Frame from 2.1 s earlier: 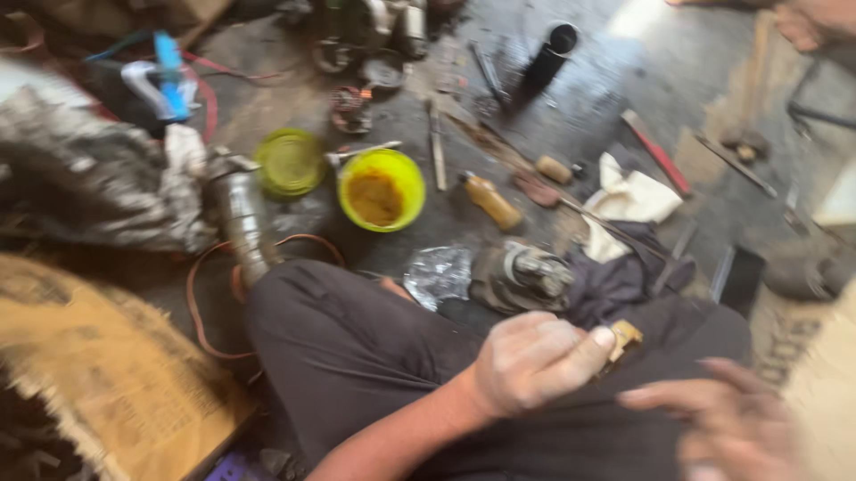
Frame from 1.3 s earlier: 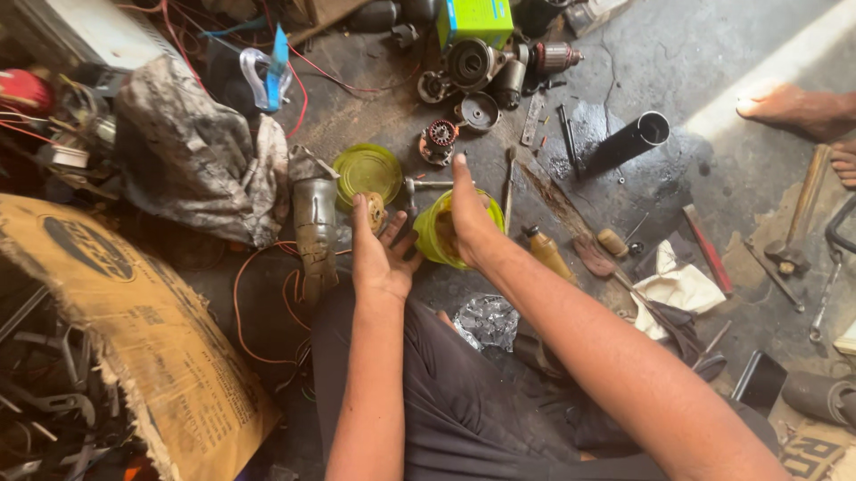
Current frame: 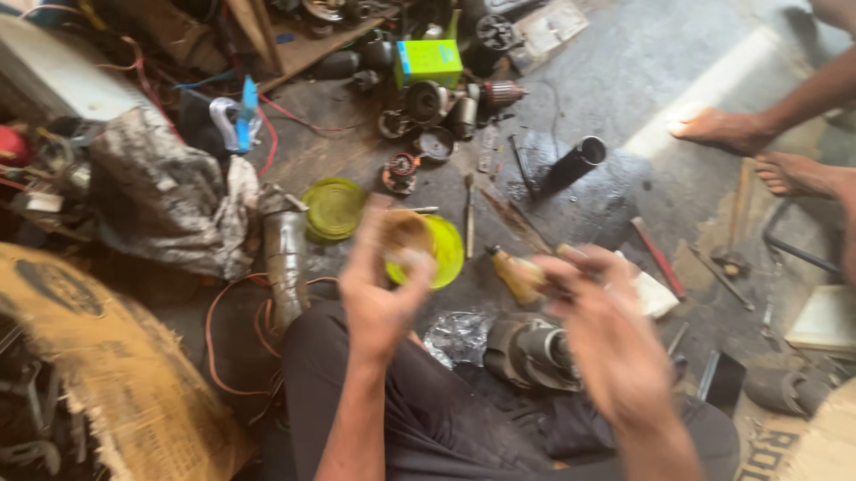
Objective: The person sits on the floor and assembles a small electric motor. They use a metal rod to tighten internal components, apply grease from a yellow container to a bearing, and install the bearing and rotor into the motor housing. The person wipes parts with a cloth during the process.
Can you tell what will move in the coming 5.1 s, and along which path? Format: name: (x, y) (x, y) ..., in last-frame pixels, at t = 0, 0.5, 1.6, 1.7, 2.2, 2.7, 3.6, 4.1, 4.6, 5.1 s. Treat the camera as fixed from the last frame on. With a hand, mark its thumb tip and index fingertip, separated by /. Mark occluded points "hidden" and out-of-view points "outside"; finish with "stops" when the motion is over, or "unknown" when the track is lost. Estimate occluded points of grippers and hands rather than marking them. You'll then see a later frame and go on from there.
tan round gear cup: (405, 237) (571, 365) (566, 371) (565, 370) (553, 360) (552, 376) (552, 388) (567, 393) (565, 384) (555, 380)
left hand: (416, 254)/(386, 202) (581, 409)/(571, 326) (560, 385)/(594, 331) (557, 386)/(591, 330) (532, 352)/(579, 329) (541, 324)/(556, 388) (554, 350)/(571, 377) (555, 427)/(572, 365) (548, 424)/(555, 364) (535, 422)/(535, 362)
right hand: (602, 300)/(575, 256) (713, 460)/(660, 354) (569, 479)/(628, 390) outside/(630, 398) outside/(684, 375) (577, 451)/(601, 416) (565, 466)/(582, 426) outside/(629, 422) outside/(678, 393) outside/(654, 431)

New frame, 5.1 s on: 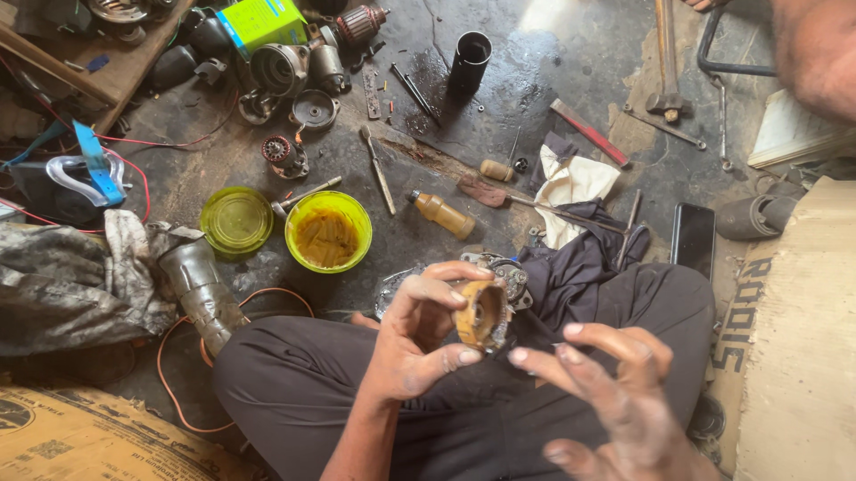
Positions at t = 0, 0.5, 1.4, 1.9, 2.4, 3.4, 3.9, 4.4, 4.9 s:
tan round gear cup: (481, 314) (457, 289) (531, 285) (514, 279) (512, 282) (515, 283) (516, 283) (512, 277) (512, 277)
dark cloth with white patch: (578, 254) (578, 254) (578, 254) (578, 254) (578, 254) (578, 254) (578, 254) (578, 254) (610, 250)
starter motor assembly: (500, 281) (500, 281) (483, 280) (474, 280) (482, 275) (489, 275) (490, 274) (482, 269) (477, 283)
left hand: (474, 361)/(457, 303) (453, 323)/(423, 253) (503, 299)/(512, 229) (473, 306)/(463, 241) (502, 295)/(489, 243) (511, 296)/(498, 242) (511, 296)/(497, 240) (492, 289)/(479, 232) (504, 383)/(480, 338)
right hand: (533, 438)/(566, 337) (562, 272)/(582, 231) (553, 263)/(562, 230) (506, 297)/(503, 239) (539, 293)/(510, 241) (550, 295)/(517, 247) (548, 292)/(521, 245) (538, 282)/(551, 231) (640, 255)/(643, 235)

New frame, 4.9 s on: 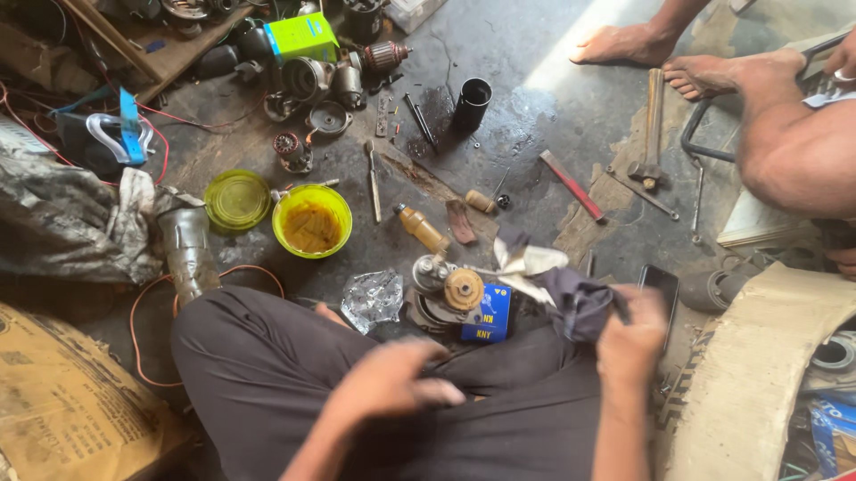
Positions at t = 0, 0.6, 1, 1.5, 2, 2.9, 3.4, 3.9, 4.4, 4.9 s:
black cylindrical motor housing: (471, 104) (471, 104) (471, 104) (471, 104) (471, 104) (473, 107) (451, 85) (489, 146) (492, 407) (272, 272)
dark cloth with white patch: (572, 294) (541, 338) (542, 300) (555, 289) (597, 190) (543, 179) stops
long flat metal rod: hidden hidden hidden hidden hidden (520, 262) (599, 258) (535, 284) (521, 344) (503, 347)
left hand: (450, 401)/(438, 356) (524, 307)/(540, 307) (533, 275)/(550, 275) (531, 262)/(545, 264) (573, 392)/(590, 382) (482, 127)/(454, 83) (429, 40)/(455, 71) (505, 129)/(496, 136) (507, 410)/(521, 357) (205, 245)/(286, 210)
right hand: (603, 307)/(608, 288) (568, 279)/(575, 248) (510, 343)/(542, 302) (561, 304)/(560, 277) (608, 175)/(628, 160) (576, 296)/(573, 276) (670, 290)/(670, 273) (549, 318)/(552, 311) (531, 345)/(534, 345) (590, 381)/(587, 388)

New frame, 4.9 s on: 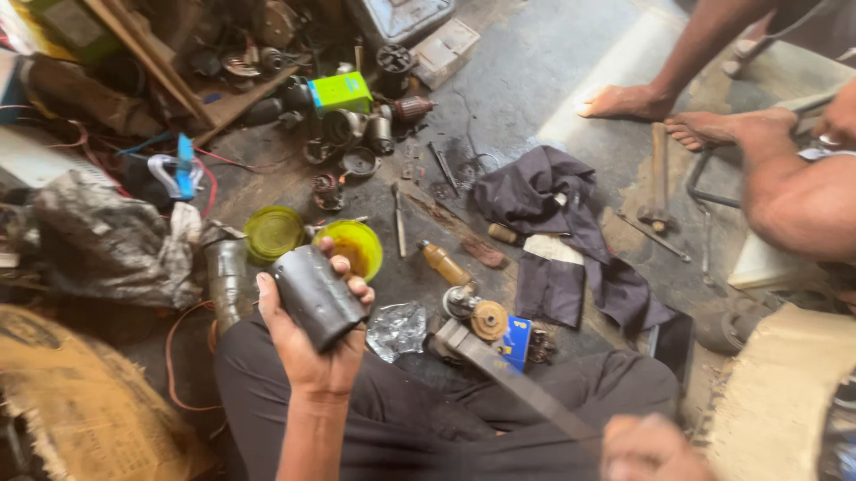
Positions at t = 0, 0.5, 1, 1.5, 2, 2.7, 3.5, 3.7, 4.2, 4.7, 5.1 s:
black cylindrical motor housing: (318, 297) (423, 347) (504, 366) (529, 391) (531, 406) (544, 393) (563, 406) (564, 399) (572, 396) (566, 394) (560, 412)
dark cloth with white patch: (555, 220) (555, 220) (573, 232) (565, 270) (553, 266) (567, 278) (555, 281) (555, 278) (554, 283) (552, 282) (546, 275)
long flat metal rod: (522, 383) (482, 224) (477, 231) stops
left hand: (254, 272)/(327, 242) (377, 306)/(436, 303) (482, 323)/(502, 320) (508, 343)/(538, 356) (521, 370)/(544, 385) (536, 352)/(565, 370) (553, 363)/(577, 370) (550, 361)/(564, 354) (548, 368)/(562, 350) (549, 364)/(575, 355) (587, 431)/(574, 346)
right hand: (609, 423)/(606, 430) (520, 261)/(529, 252) (646, 271)/(641, 284) (531, 425)/(542, 390) (530, 395)/(554, 359) (553, 395)/(592, 368) (607, 369)/(577, 363) (557, 388)/(567, 378) (572, 384)/(573, 372) (568, 383)/(566, 373) (602, 408)/(566, 395)

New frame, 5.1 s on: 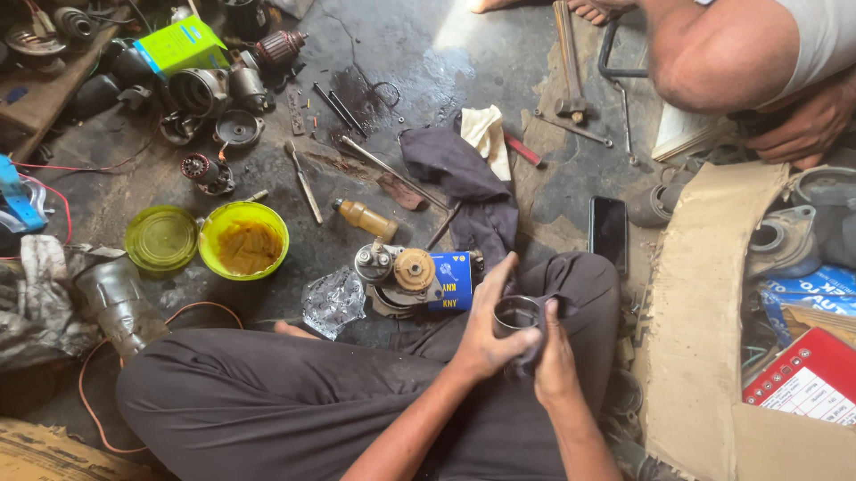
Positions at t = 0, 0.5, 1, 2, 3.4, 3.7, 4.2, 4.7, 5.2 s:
black cylindrical motor housing: (518, 329) (493, 281) (510, 308) (523, 311) (527, 302) (526, 307) (507, 298) (511, 280) (506, 277)
dark cloth with white patch: (475, 200) (542, 259) (483, 217) (478, 207) stops
left hand: (543, 342)/(516, 263) (457, 249)/(499, 252) (521, 296)/(530, 293) (526, 303)/(553, 294) (541, 277)/(533, 264) (526, 277)/(534, 263) (496, 276)/(519, 260) (506, 250)/(513, 250) (508, 244)/(512, 251)
right hand: (558, 311)/(525, 308) (667, 296)/(634, 269) (475, 365)/(486, 348) (570, 382)/(555, 413) (500, 385)/(511, 387) (571, 387)/(551, 401) (593, 375)/(569, 400) (484, 363)/(495, 363) (508, 346)/(516, 352)

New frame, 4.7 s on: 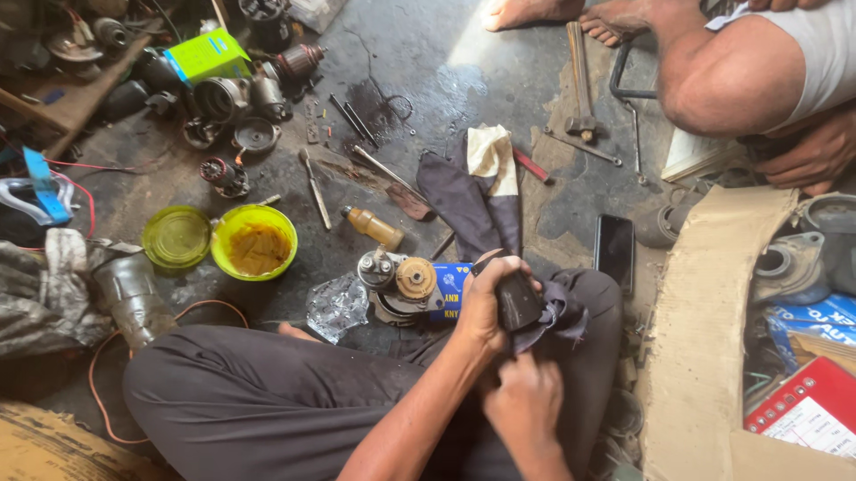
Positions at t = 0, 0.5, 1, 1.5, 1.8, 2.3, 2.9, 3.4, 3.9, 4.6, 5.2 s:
black cylindrical motor housing: (514, 294) (510, 290) (537, 297) (518, 291) (503, 332) (508, 302) (514, 262) (289, 306) (305, 289) (280, 283) (358, 374)
dark cloth with white patch: (481, 220) (483, 224) (480, 229) (490, 230) (506, 288) (490, 252) (479, 237) (486, 217) stops
long flat metal rod: (393, 178) (393, 178) (393, 178) (393, 178) (393, 178) (393, 178) (393, 178) (393, 178) (414, 178) (390, 248) (359, 340)
left hand: (510, 263)/(517, 264) (512, 258)/(516, 265) (536, 283)/(556, 269) (537, 305)/(515, 258) (486, 337)/(505, 302) (500, 325)/(512, 307) (554, 307)/(572, 296) (267, 279)/(278, 239) (317, 284)/(293, 263) (229, 273)/(268, 259) (370, 388)/(384, 330)
right hand: (483, 375)/(494, 377) (509, 360)/(516, 367) (539, 349)/(537, 364) (591, 335)/(587, 325) (531, 384)/(535, 377) (513, 369)/(520, 361) (609, 319)/(595, 304) (574, 201)/(585, 183) (459, 215)/(467, 199) (616, 143)/(592, 139) (458, 363)/(463, 366)

